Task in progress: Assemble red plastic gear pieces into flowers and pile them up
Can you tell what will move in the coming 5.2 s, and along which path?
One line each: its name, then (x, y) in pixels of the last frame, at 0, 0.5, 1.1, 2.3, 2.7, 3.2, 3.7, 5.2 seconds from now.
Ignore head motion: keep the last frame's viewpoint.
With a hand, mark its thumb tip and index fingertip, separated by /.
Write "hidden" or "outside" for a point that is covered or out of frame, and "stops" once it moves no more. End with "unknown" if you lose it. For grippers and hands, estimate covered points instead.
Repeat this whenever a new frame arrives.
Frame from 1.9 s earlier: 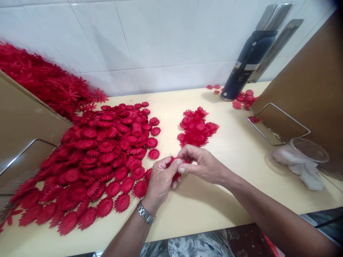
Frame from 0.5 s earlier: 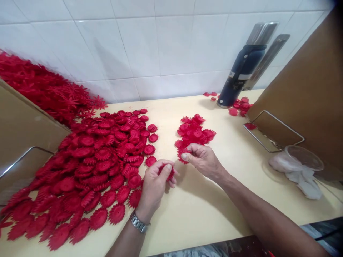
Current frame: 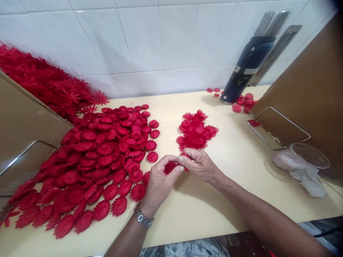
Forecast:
red gear-shaped petal piece: (183, 158) (178, 160) (180, 162) (183, 169) (180, 165) (179, 163) (182, 164) hidden
left hand: (183, 167)/(182, 163) (177, 163)/(177, 158) (178, 165)/(179, 168) (179, 164)/(178, 167) (177, 163)/(173, 165) (175, 162)/(173, 164) (179, 164)/(177, 162) (179, 166)/(175, 158)
right hand: (177, 158)/(190, 166) (179, 162)/(181, 165) (179, 162)/(185, 169) (183, 151)/(190, 165) (199, 135)/(201, 139) (185, 154)/(184, 152) (181, 159)/(185, 168) (198, 138)/(195, 140)

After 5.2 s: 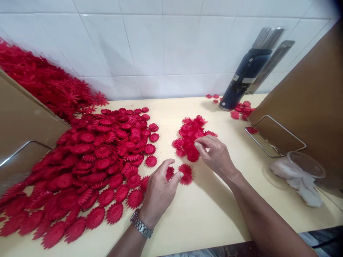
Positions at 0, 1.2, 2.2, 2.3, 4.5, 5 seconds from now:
stack of red gear-shaped flower layers: (169, 173) (161, 170) (163, 172) (164, 170) hidden hidden
left hand: (178, 172)/(174, 163) (169, 165)/(171, 173) (175, 168)/(174, 170) (175, 168)/(175, 168) unknown
right hand: (197, 144)/(194, 146) (174, 166)/(170, 155) (184, 155)/(199, 169) (190, 148)/(198, 160) unknown

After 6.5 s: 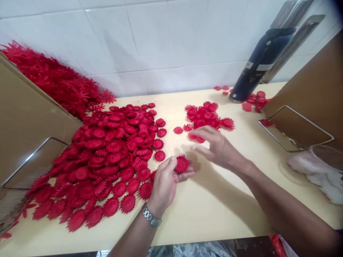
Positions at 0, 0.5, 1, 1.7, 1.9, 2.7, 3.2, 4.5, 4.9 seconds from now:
left hand: (179, 157)/(186, 159) (181, 158)/(186, 163) (180, 158)/(185, 160) (178, 157)/(182, 163) (184, 160)/(189, 161) stops
right hand: (193, 146)/(191, 137) (189, 146)/(187, 153) (180, 163)/(181, 159) (188, 151)/(187, 143) (180, 159)/(181, 163) (180, 160)/(182, 164) (207, 131)/(204, 122) (190, 148)/(189, 155) (184, 158)/(186, 152)

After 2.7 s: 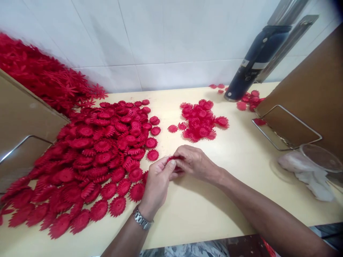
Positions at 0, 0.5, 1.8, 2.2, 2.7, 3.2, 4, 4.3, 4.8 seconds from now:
left hand: (179, 160)/(183, 161) (178, 160)/(179, 163) (179, 163)/(183, 165) (178, 162)/(182, 165) (177, 163)/(180, 165) (179, 162)/(184, 163) (179, 161)/(183, 165) (179, 161)/(183, 163) (176, 164)/(178, 169)
right hand: (174, 160)/(176, 164) (202, 130)/(199, 121) (185, 148)/(184, 155) (178, 158)/(180, 152) (196, 137)/(193, 140) (175, 161)/(177, 164) (173, 163)/(175, 165) (181, 153)/(179, 159) (177, 165)/(177, 158)

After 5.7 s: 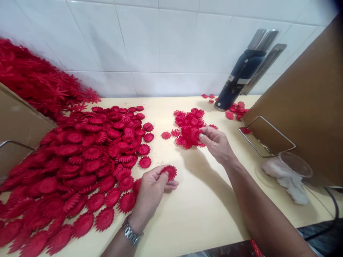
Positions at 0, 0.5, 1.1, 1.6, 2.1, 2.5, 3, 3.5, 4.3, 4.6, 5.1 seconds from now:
stack of red gear-shaped flower layers: (169, 173) (165, 172) (156, 174) (155, 173) (162, 172) (164, 176) (169, 178) (167, 176) (171, 179) (167, 177) (165, 184)
red gear-shaped petal piece: (197, 137) (179, 158) (171, 172) (166, 171) hidden hidden hidden hidden hidden hidden hidden
left hand: (171, 172)/(174, 172) (171, 169)/(170, 166) (167, 171)/(166, 174) (165, 168)/(162, 173) (168, 166)/(167, 163) (170, 167)/(171, 173) (175, 171)/(173, 176) (171, 170)/(169, 177) (175, 173)/(175, 177) (171, 170)/(170, 175) (168, 167)/(165, 184)
right hand: (199, 135)/(198, 136) (177, 159)/(180, 159) (173, 173)/(172, 176) (191, 142)/(191, 130) (203, 133)/(202, 125) (169, 172)/(170, 167) (181, 154)/(177, 158) (173, 165)/(171, 161) (193, 141)/(190, 145) (186, 146)/(181, 144) (165, 181)/(171, 178)

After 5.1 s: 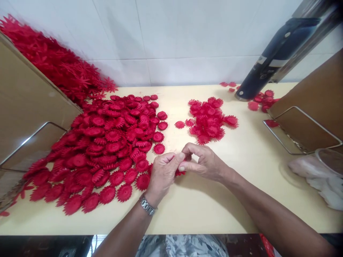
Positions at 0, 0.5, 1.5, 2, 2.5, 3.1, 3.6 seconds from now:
stack of red gear-shaped flower layers: (180, 168) (183, 161) (183, 158) (181, 159) (186, 160) (180, 155) (181, 159)
left hand: (183, 152)/(179, 169) (190, 162)/(188, 166) (192, 160)/(194, 158) (186, 157)/(188, 161) (189, 155)/(193, 158) (187, 157)/(182, 153) (188, 156)/(182, 154)
right hand: (179, 165)/(185, 163) (207, 132)/(207, 138) (186, 153)/(182, 158) (214, 130)/(206, 128) (183, 155)/(184, 159) (220, 129)/(217, 130) (309, 166)/(308, 160)

